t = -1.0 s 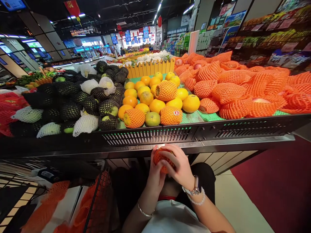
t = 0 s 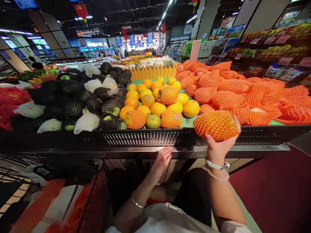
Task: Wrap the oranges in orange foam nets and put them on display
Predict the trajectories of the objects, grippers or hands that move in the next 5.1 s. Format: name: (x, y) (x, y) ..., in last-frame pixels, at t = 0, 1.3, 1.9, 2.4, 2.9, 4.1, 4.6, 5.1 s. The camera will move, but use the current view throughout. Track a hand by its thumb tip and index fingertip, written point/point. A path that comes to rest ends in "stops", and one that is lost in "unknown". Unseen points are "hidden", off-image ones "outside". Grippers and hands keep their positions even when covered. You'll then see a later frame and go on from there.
yellow-green fruit in orange foam net: (216, 126) (192, 118) stops
yellow-orange fruit: (191, 109) (191, 109) (191, 109) (191, 109) (191, 109) (190, 107) (219, 91) (215, 145)
orange foam net: hidden hidden (143, 154) (161, 168) (163, 169) (123, 166) (129, 163) (139, 166)
right hand: (202, 135)/(233, 118) (215, 153)/(214, 149) (156, 172)/(153, 164) (164, 164)/(162, 160) (170, 159)/(167, 158) (191, 112)/(189, 102) (206, 100)/(232, 82) (201, 160)/(224, 133)

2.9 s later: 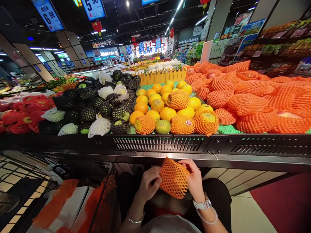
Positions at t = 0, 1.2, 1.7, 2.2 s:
yellow-orange fruit: (205, 110) (203, 111) (238, 95) (236, 156)
orange foam net: (174, 178) (132, 171) (139, 169) (148, 172)
left hand: (161, 177)/(160, 185) (125, 173)/(127, 167) (130, 173)/(134, 163) (137, 174)/(139, 167)
right hand: (181, 167)/(179, 165) (204, 117)/(202, 105) (222, 104)/(254, 84) (219, 172)/(246, 141)

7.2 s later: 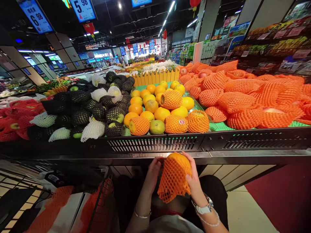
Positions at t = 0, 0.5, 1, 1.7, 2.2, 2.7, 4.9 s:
yellow-orange fruit: (177, 170) (172, 173) (172, 174) (165, 175) (160, 175) (163, 177) (166, 162)
orange foam net: (173, 179) (169, 179) (171, 176) (165, 176) (161, 176) (164, 177) (165, 162)
left hand: (159, 159)/(164, 158) (160, 160)/(159, 164) (167, 164)/(165, 163) unknown
right hand: (186, 171)/(183, 153) (181, 173)/(178, 156) (187, 166)/(179, 154) (170, 161)/(169, 157) (166, 174)/(174, 174) (177, 171)/(180, 168) (163, 173)/(173, 153)

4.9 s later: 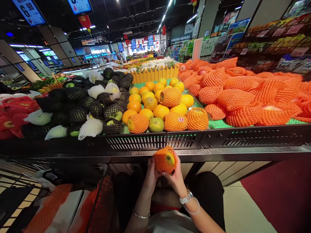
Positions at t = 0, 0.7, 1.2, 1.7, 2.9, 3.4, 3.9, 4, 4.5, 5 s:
yellow-orange fruit: (165, 161) (175, 158) (177, 162) (164, 172) (172, 178) (172, 181) (175, 184) (175, 185) (175, 174) (169, 174)
orange foam net: (164, 161) (174, 158) (177, 162) (164, 172) (172, 181) (172, 183) (176, 185) (176, 186) (175, 174) (169, 176)
left hand: (153, 158)/(158, 158) (163, 163)/(164, 157) (172, 172)/(154, 154) (146, 163)/(153, 158) unknown
right hand: (162, 171)/(172, 152) (175, 163)/(183, 150) (187, 162)/(181, 150) (180, 184)/(177, 164) (182, 184)/(175, 157) (185, 166)/(175, 161) (191, 165)/(187, 170) (190, 165)/(183, 167) (186, 160)/(169, 160) (174, 175)/(168, 157)

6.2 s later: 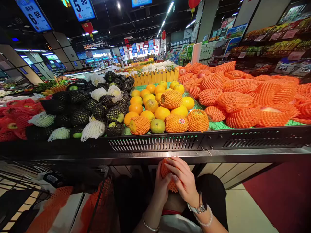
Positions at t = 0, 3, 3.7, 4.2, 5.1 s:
yellow-orange fruit: (168, 173) (156, 93) stops
orange foam net: (168, 174) (156, 93) stops
orange foam net: hidden (94, 181) (170, 171) (167, 173) (128, 176)
left hand: (172, 172)/(167, 161) (79, 190)/(80, 192) (162, 171)/(157, 165) (158, 171)/(163, 171) (110, 178)/(124, 172)
right hand: (174, 177)/(165, 167) (153, 178)/(143, 163) (173, 159)/(172, 154) (172, 160)/(168, 151) (130, 115)/(129, 112)

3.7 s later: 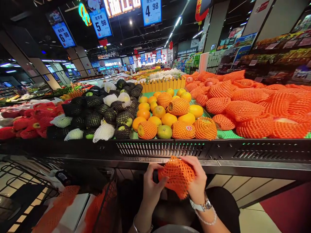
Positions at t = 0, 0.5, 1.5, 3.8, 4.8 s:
orange foam net: (177, 177) (173, 179) (135, 179) (160, 169) (167, 173)
orange fruit: (138, 123) (138, 123) (138, 124) (197, 166) (189, 172)
left hand: (168, 176)/(163, 170) (165, 176)/(169, 177) (118, 179)/(130, 175) (146, 175)/(151, 174) (169, 176)/(167, 167)
right hand: (180, 165)/(179, 160) (179, 166)/(175, 157) (139, 120)/(138, 117) (215, 166)/(194, 153) (204, 168)/(187, 160)

